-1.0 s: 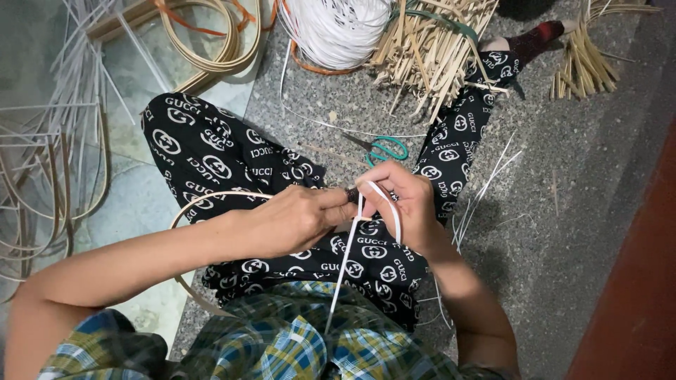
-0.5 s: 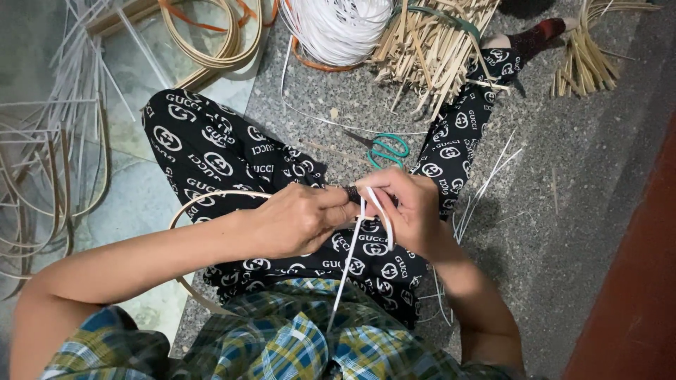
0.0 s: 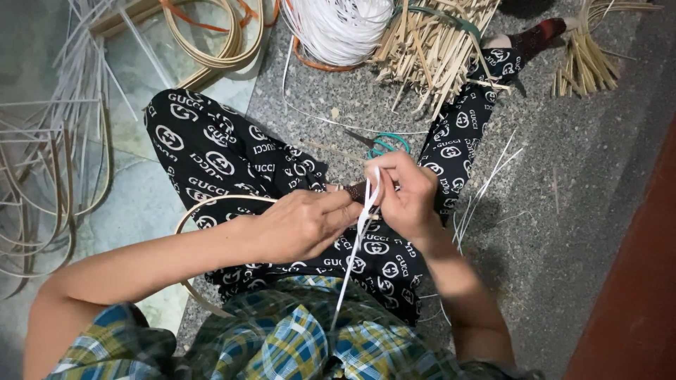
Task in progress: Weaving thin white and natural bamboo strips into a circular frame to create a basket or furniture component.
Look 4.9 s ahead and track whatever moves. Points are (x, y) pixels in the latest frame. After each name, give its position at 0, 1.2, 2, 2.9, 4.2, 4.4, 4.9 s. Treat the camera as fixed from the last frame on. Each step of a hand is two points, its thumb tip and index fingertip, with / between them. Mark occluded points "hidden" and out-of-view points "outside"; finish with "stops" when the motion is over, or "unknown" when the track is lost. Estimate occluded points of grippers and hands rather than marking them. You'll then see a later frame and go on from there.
U-shaped bamboo frame with white crossbar: (184, 218) (186, 221) (188, 219) (187, 220) (195, 181) (194, 170) (339, 185)
thin white binding strip: (374, 192) (418, 187) (371, 199) (386, 181) (365, 178) (365, 170) (435, 227)
left hand: (341, 231)/(362, 210) (334, 216)/(363, 203) (350, 223)/(358, 218) (344, 227)/(373, 209) (329, 168)/(354, 153) (322, 136)/(340, 124) (338, 153)/(352, 143)
right hand: (373, 170)/(371, 169) (369, 216)/(367, 207) (369, 186)/(374, 186) (401, 180)/(394, 203) (379, 186)/(374, 197) (383, 190)/(376, 194) (365, 159)/(365, 151)

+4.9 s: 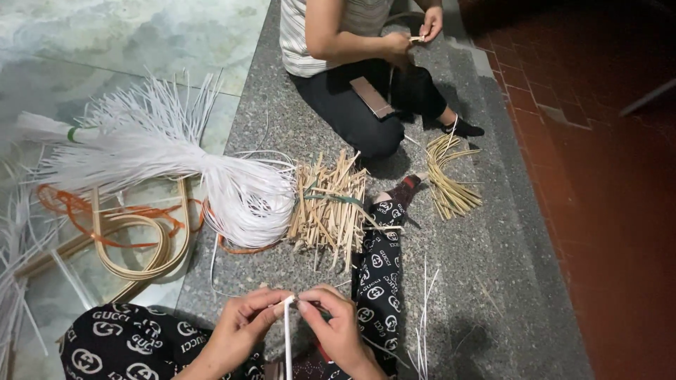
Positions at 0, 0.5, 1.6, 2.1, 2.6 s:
U-shaped bamboo frame with white crossbar: (287, 338) (291, 341) outside outside outside
thin white binding strip: (375, 345) (372, 346) (374, 318) (310, 261) (311, 262)
left hand: (281, 310)/(291, 299) (282, 311)/(294, 295) (268, 245)/(274, 234) (293, 262)/(300, 252) (295, 271)/(305, 258)
right hand: (301, 306)/(300, 300) (301, 303)/(297, 300) (449, 293)/(444, 305) (317, 266)/(317, 246) (316, 266)/(315, 247)

